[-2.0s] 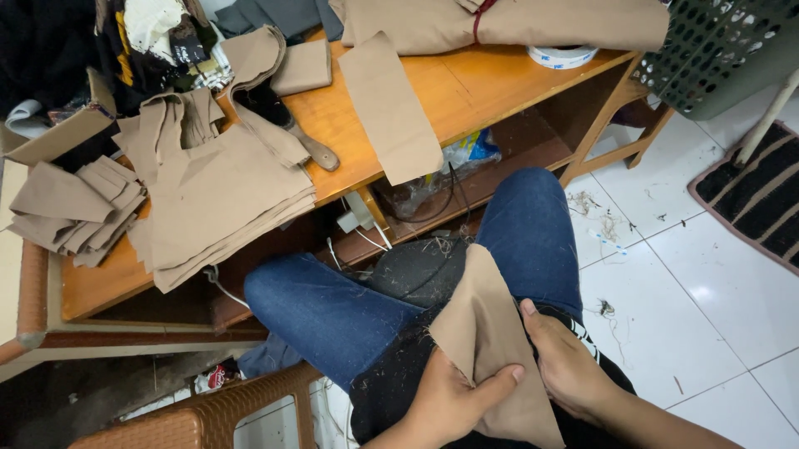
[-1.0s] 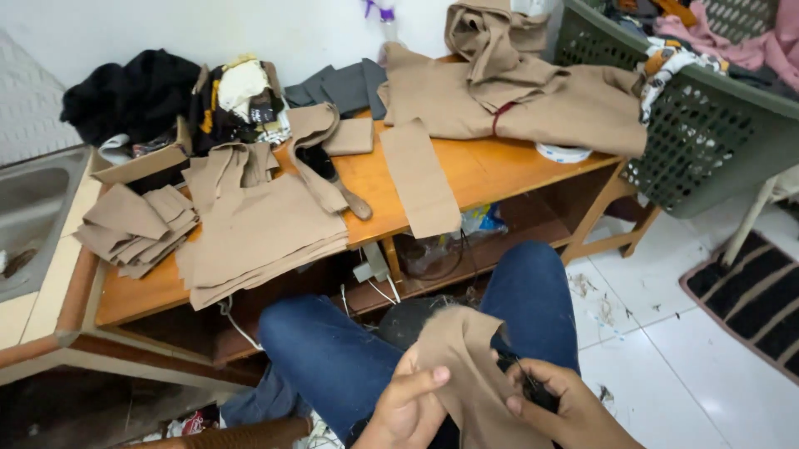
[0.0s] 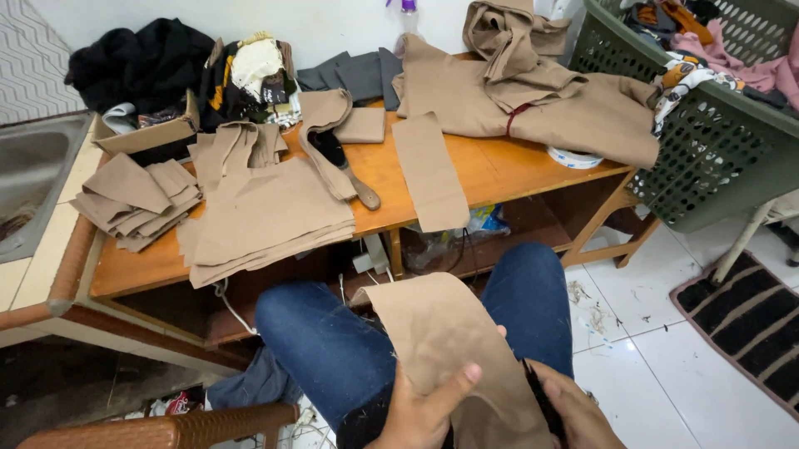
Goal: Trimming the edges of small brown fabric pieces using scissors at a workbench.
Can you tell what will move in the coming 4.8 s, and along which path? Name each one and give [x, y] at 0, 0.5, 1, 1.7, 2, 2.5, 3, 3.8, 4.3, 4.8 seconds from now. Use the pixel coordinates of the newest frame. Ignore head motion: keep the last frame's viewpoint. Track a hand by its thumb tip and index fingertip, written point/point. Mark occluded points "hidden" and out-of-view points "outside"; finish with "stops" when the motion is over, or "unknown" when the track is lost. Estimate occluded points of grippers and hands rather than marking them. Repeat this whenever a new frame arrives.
long tan fabric strip: [464, 353] [474, 363] [480, 363] [481, 363] [481, 363] [479, 363] [484, 365] [485, 368] [485, 367] [489, 393]
small black thread snips: [541, 397] [539, 397] [524, 376] [525, 378] [524, 377] [522, 375] [529, 384] [525, 376] [536, 390] [539, 399]
left hand: [476, 365]/[474, 320] [491, 376]/[462, 326] [477, 375]/[444, 312] [481, 377]/[449, 314] [482, 377]/[423, 313] [480, 378]/[420, 312] [484, 383]/[417, 317] [488, 386]/[427, 318] [485, 384]/[431, 318] [477, 356]/[494, 330]
right hand: [541, 370]/[499, 360] [535, 370]/[502, 364] [528, 369]/[488, 388] [531, 371]/[505, 388] [529, 369]/[508, 405] [527, 368]/[496, 402] [537, 374]/[516, 394] [528, 364]/[514, 405] [535, 371]/[509, 387] [512, 397]/[520, 411]

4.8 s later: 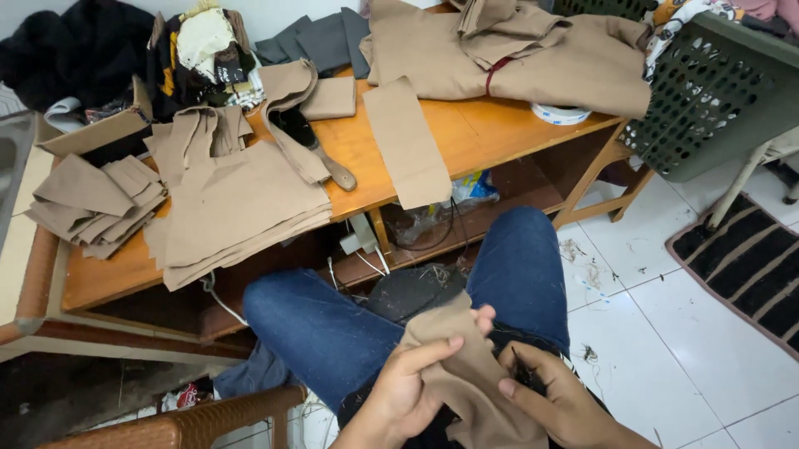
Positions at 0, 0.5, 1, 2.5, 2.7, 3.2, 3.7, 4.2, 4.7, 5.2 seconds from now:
long tan fabric strip: [474, 374] [457, 348] [454, 349] [455, 352] [455, 352] [460, 351] stops
small black thread snips: [527, 375] [523, 365] [506, 362] [496, 351] [496, 351] [499, 352] [500, 349] hidden hidden hidden
left hand: [458, 339]/[477, 307] [473, 349]/[480, 323] [477, 352]/[480, 330] [481, 352]/[476, 334] [481, 352]/[478, 335] [486, 353]/[485, 333] [489, 357]/[490, 334] stops
right hand: [499, 375]/[508, 388] [503, 371]/[508, 380] [509, 350]/[470, 343] [504, 349]/[485, 381] [508, 353]/[486, 373] [508, 345]/[480, 357] [502, 341]/[469, 370] [502, 341]/[475, 377] [503, 340]/[475, 372] [511, 346]/[483, 344]

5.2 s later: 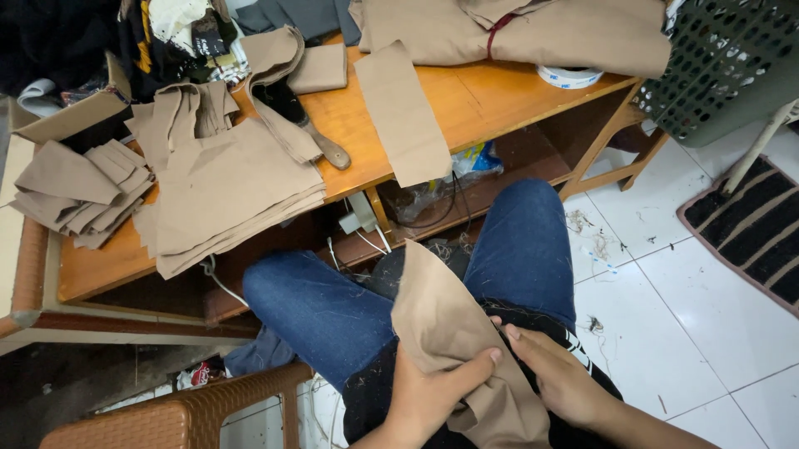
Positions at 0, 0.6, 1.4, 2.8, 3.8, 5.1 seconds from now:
long tan fabric strip: [464, 344] [470, 347] [473, 348] [479, 348] [482, 351] [445, 331]
left hand: [496, 351]/[494, 322] [500, 356]/[499, 322] [502, 357]/[497, 318] [507, 357]/[497, 307] [513, 365]/[496, 303] [417, 310]/[434, 271]
right hand: [514, 331]/[486, 328] [510, 322]/[474, 332] [510, 321]/[476, 336] [511, 313]/[474, 329] [506, 311]/[479, 345] [491, 364]/[504, 364]

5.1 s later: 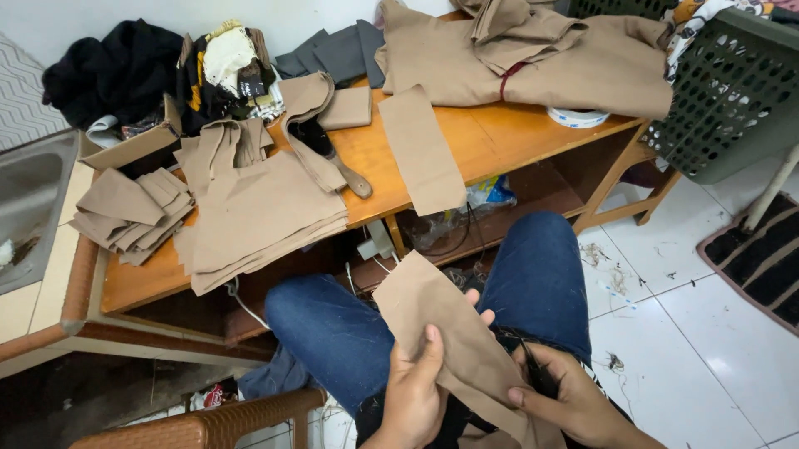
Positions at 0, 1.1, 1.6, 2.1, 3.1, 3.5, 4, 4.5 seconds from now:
small black thread snips: [537, 373] [505, 352] [503, 349] [508, 359] [507, 355] [508, 355] [515, 366] [508, 356]
left hand: [437, 326]/[452, 292] [492, 354]/[483, 337] [494, 354]/[469, 329] [492, 352]/[461, 326] [499, 356]/[462, 324] [501, 357]/[477, 329] [497, 355]/[482, 329] [495, 356]/[468, 332]
right hand: [506, 385]/[518, 386] [509, 361]/[519, 384] [510, 356]/[518, 387] [512, 352]/[515, 393] [514, 353]/[503, 397] [515, 352]/[505, 394] [516, 350]/[517, 388] [512, 348]/[518, 392]

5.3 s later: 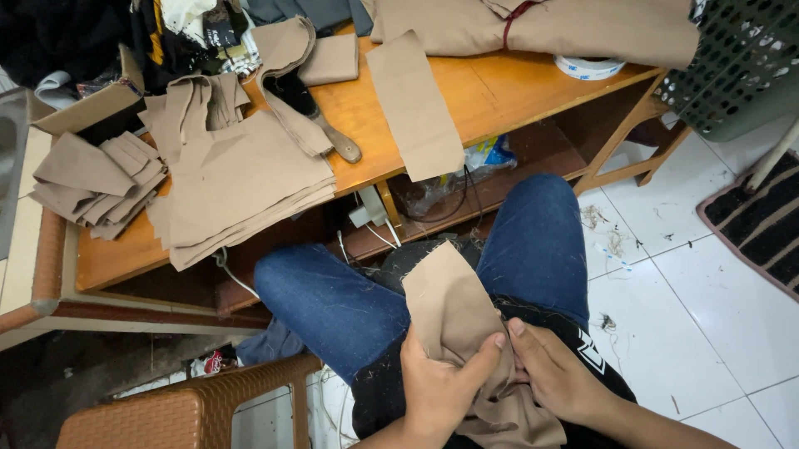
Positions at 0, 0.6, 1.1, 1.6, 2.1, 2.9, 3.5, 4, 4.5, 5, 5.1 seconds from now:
long tan fabric strip: [469, 335] [471, 336] [474, 337] [476, 337] [477, 337] [488, 340] [490, 340] [493, 343] stops
small black thread snips: [508, 329] [508, 327] [508, 325] [509, 323] [508, 322] [516, 319] [516, 317] [518, 315] [519, 315] [526, 325] [526, 325]
left hand: [498, 335]/[470, 309] [500, 336]/[484, 301] [504, 339]/[484, 300] [507, 341]/[485, 298] [509, 339]/[489, 297] [515, 346]/[485, 303] [518, 345]/[487, 302] [519, 348]/[490, 302] [520, 347]/[493, 302] [525, 351]/[497, 302] [527, 353]/[501, 306]
right hand: [513, 322]/[500, 367] [513, 316]/[503, 360] [515, 315]/[506, 358] [516, 313]/[509, 359] [515, 312]/[506, 360] [522, 305]/[519, 353] [521, 305]/[525, 359] [524, 304]/[530, 355] [523, 302]/[500, 349] [530, 298]/[510, 341] [531, 298]/[507, 339]

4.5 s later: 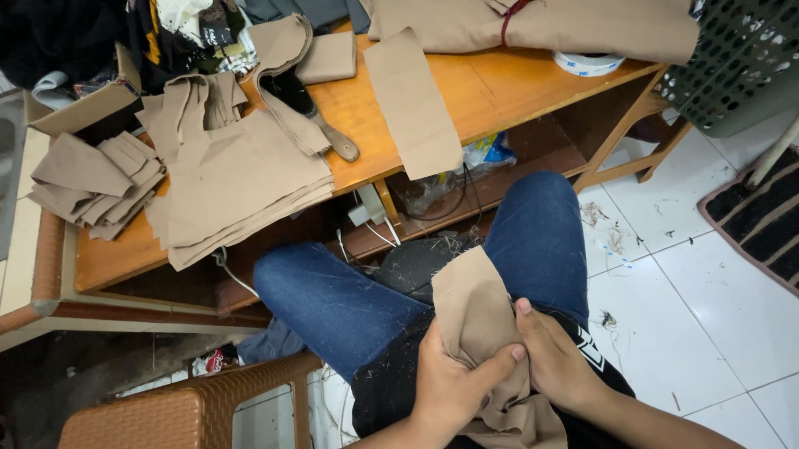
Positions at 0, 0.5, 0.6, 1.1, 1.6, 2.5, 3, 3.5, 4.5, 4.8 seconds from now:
long tan fabric strip: [491, 342] [493, 341] [494, 343] [496, 345] [500, 346] [506, 351] stops
small black thread snips: [517, 313] [524, 323] [525, 323] hidden hidden [539, 329] [546, 316] [544, 322] stops
left hand: [518, 345]/[491, 300] [522, 349]/[495, 301] [525, 351]/[499, 305] [525, 354]/[502, 308] [533, 360]/[506, 304] [538, 370]/[519, 312] [537, 373]/[512, 312] stops
right hand: [522, 300]/[498, 347] [529, 296]/[509, 339] [529, 296]/[505, 337] [531, 294]/[505, 342] [534, 290]/[506, 334] [541, 288]/[515, 335] [554, 284]/[542, 332] [547, 289]/[538, 339] [544, 288]/[529, 342] [543, 286]/[528, 334]

